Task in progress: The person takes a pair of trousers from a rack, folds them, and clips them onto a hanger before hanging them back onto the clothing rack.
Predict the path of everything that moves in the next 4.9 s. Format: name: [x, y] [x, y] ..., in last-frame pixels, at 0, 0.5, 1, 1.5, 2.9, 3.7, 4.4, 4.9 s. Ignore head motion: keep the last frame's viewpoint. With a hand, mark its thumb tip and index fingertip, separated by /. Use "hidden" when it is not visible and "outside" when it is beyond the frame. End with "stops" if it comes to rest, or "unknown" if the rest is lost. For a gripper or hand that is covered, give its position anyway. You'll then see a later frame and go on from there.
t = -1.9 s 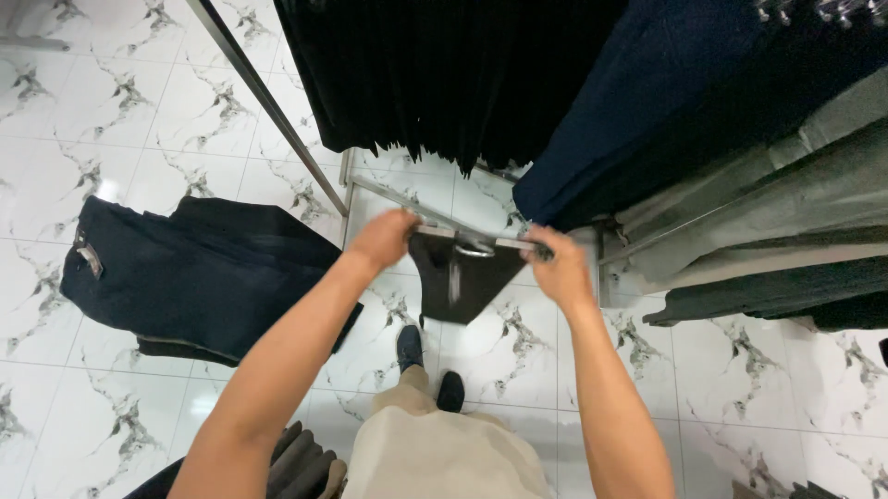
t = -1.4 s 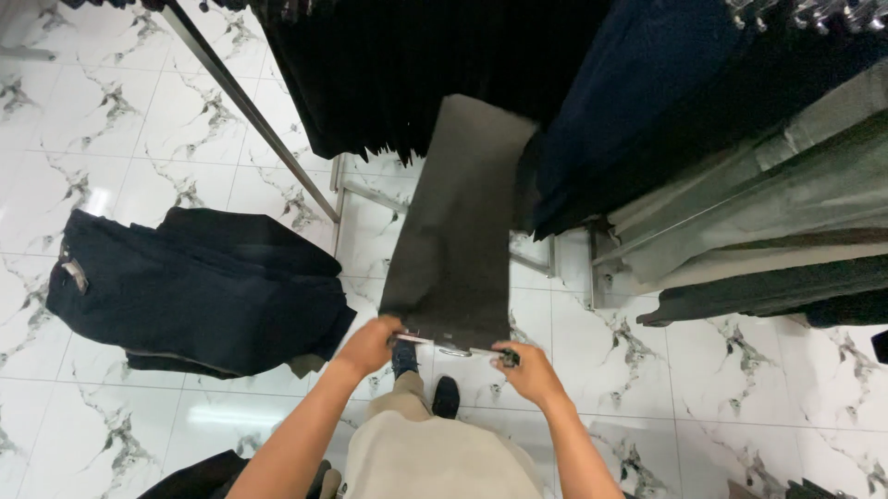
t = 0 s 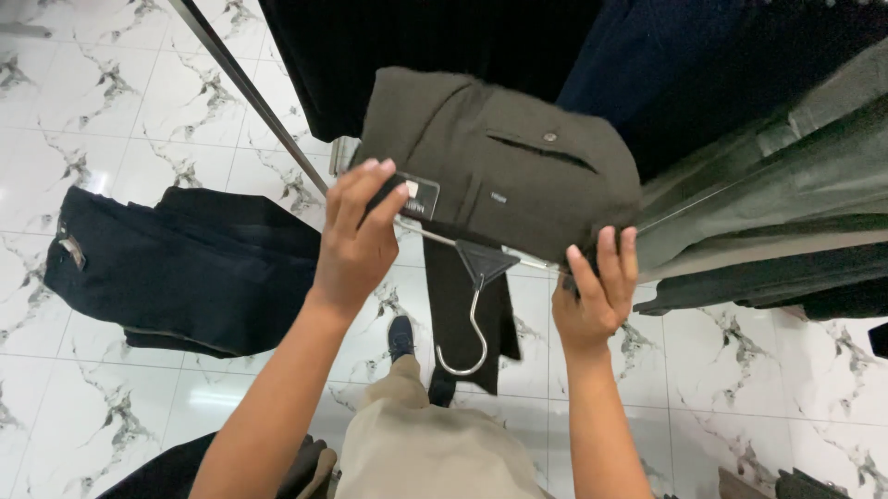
dark olive trousers on a clip hanger: [493, 187] [466, 335] [475, 302] [510, 196] outside outside outside outside
left hand: [390, 197]/[409, 187] [410, 342]/[413, 322] [442, 303]/[448, 281] [467, 188]/[472, 181] [500, 74]/[510, 85] outside outside outside
right hand: [566, 251]/[568, 247] [518, 349]/[521, 330] [575, 265]/[575, 239] [591, 163]/[574, 168] outside [620, 26]/[660, 7] [655, 99]/[653, 99] [640, 111]/[631, 111]

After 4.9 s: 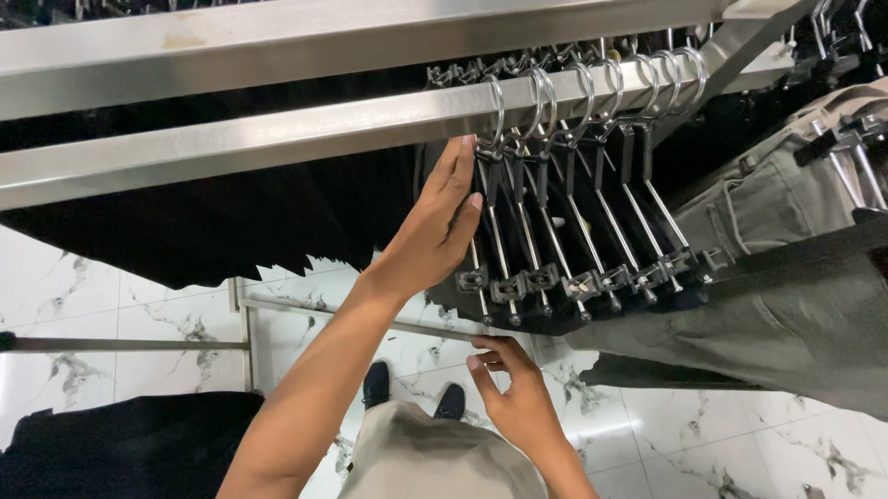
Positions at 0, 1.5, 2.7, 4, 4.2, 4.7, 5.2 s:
dark olive trousers on a clip hanger: [465, 277] [465, 259] [423, 334] [383, 325] [408, 328] [387, 381] [366, 408]
left hand: [477, 201]/[468, 139] [301, 403]/[319, 401] [335, 317]/[356, 324] [288, 365]/[311, 374] [310, 378]/[328, 394] [283, 424]/[308, 438] outside
right hand: [473, 362]/[470, 343] [434, 320]/[436, 357] [468, 436]/[457, 428] [350, 399]/[377, 400] [407, 426]/[401, 420] [450, 460]/[435, 465] outside

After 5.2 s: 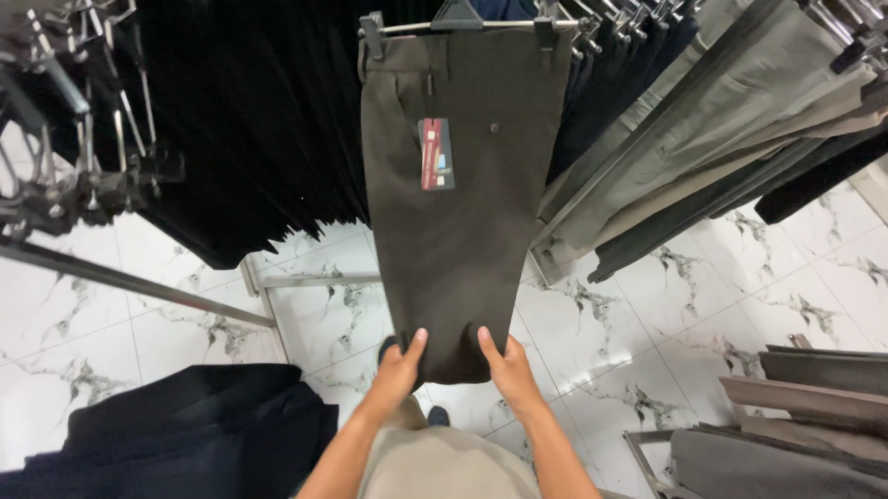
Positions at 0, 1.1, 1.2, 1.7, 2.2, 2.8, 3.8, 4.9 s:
dark olive trousers on a clip hanger: [458, 215] [457, 247] [448, 247] [435, 245] [374, 287] [343, 363] [299, 376] [293, 346]
left hand: [423, 329]/[432, 346] [436, 399]/[440, 401] [418, 390]/[425, 385] [386, 366]/[401, 390] [310, 436]/[334, 436] [270, 474]/outside outside/[282, 491] [264, 496]/[294, 477]
right hand: [481, 328]/[474, 323] [479, 393]/[474, 392] [478, 388]/[464, 383] [468, 378]/[457, 383] [394, 443]/[387, 451] [386, 481]/[368, 484] [339, 473]/[324, 452] [328, 483]/[314, 484]

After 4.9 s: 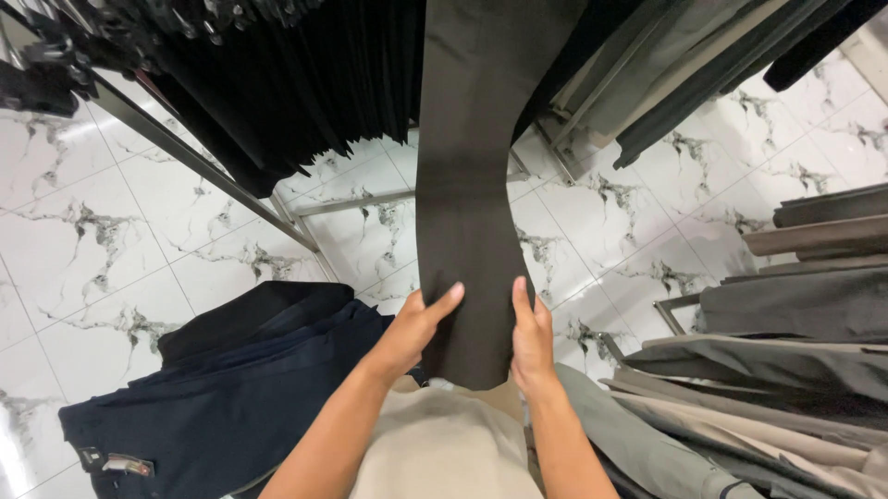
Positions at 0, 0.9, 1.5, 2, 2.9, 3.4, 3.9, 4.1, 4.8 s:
dark olive trousers on a clip hanger: [468, 152] [470, 140] [478, 149] [481, 162] [477, 170] [496, 180] [486, 180] [490, 176] [486, 153]
left hand: [477, 278]/[479, 278] [479, 279]/[485, 302] [445, 260]/[458, 304] [462, 289]/[474, 335] [455, 291]/[479, 309] [441, 294]/[456, 308] [464, 294]/[481, 316] [474, 300]/[499, 334] [455, 271]/[459, 300]
right hand: [519, 269]/[497, 282] [527, 284]/[510, 304] [546, 297]/[532, 322] [517, 300]/[510, 325] [507, 308]/[488, 320] [538, 323]/[519, 347] [551, 305]/[532, 310] [538, 310]/[521, 336] [552, 298]/[538, 318]

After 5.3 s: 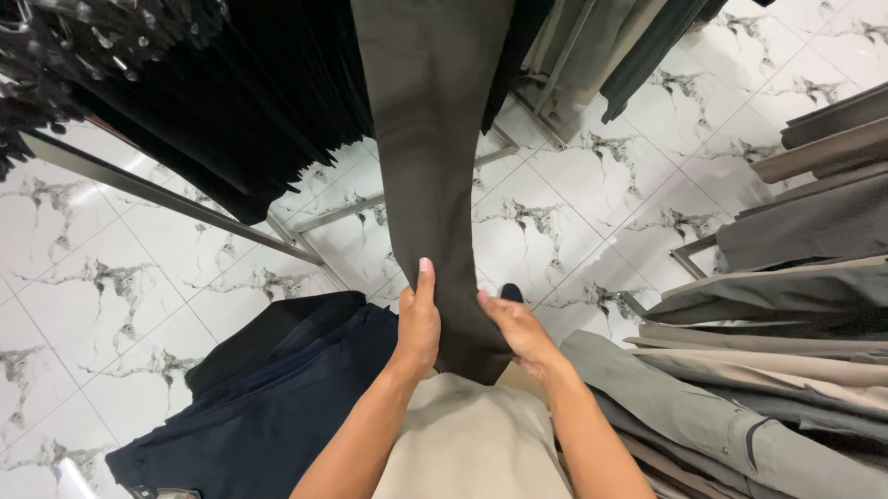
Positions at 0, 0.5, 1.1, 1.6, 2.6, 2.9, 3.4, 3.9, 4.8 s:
dark olive trousers on a clip hanger: [430, 132] [444, 137] [451, 129] [459, 128] [485, 54] [495, 48] [520, 8] [524, 25] [503, 13]
left hand: [418, 253]/[459, 281] [443, 258]/[462, 287] [445, 266]/[440, 254] [428, 236]/[461, 272] [509, 159]/[525, 172] [499, 193]/[496, 174] [537, 144]/[561, 157] [525, 181]/[524, 163] [508, 141]/[489, 128]
right hand: [480, 295]/[468, 305] [527, 253]/[517, 261] [507, 276]/[508, 272] [535, 248]/[529, 283] [581, 156]/[562, 176] [578, 178]/[569, 159] [590, 130]/[574, 157] [602, 148]/[584, 179] [587, 120]/[567, 122]

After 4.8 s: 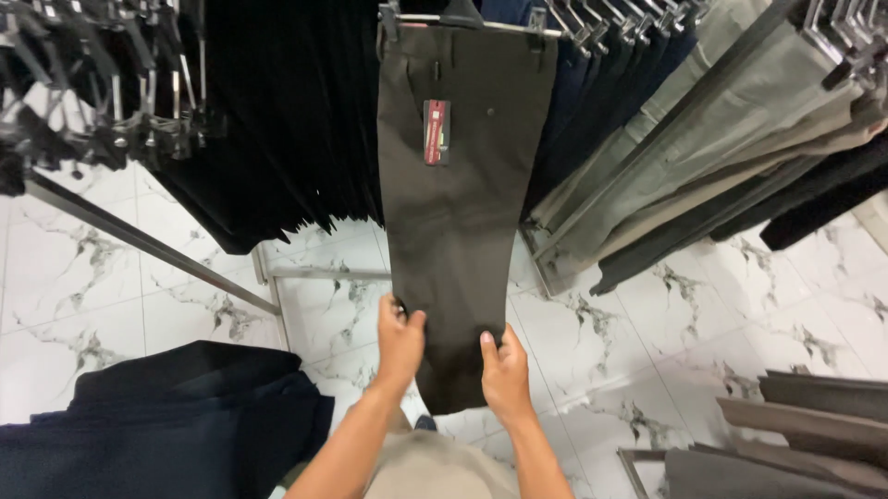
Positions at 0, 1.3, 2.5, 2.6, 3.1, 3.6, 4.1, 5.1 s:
dark olive trousers on a clip hanger: [452, 208] [447, 168] [455, 160] [457, 149] [455, 153] [451, 151] [453, 156] [430, 140]
left hand: [420, 313]/[410, 294] [394, 214]/[407, 248] [385, 181]/[384, 224] [412, 169]/[420, 210] [389, 198]/[392, 194] [386, 143]/[388, 178] [408, 137]/[417, 154] [432, 194]/[437, 204]
right hand: [486, 332]/[476, 321] [478, 256]/[467, 267] [484, 247]/[472, 261] [459, 229]/[444, 244] [467, 210]/[468, 215] [495, 221]/[483, 235] [478, 204]/[464, 212] [466, 266]/[461, 271]

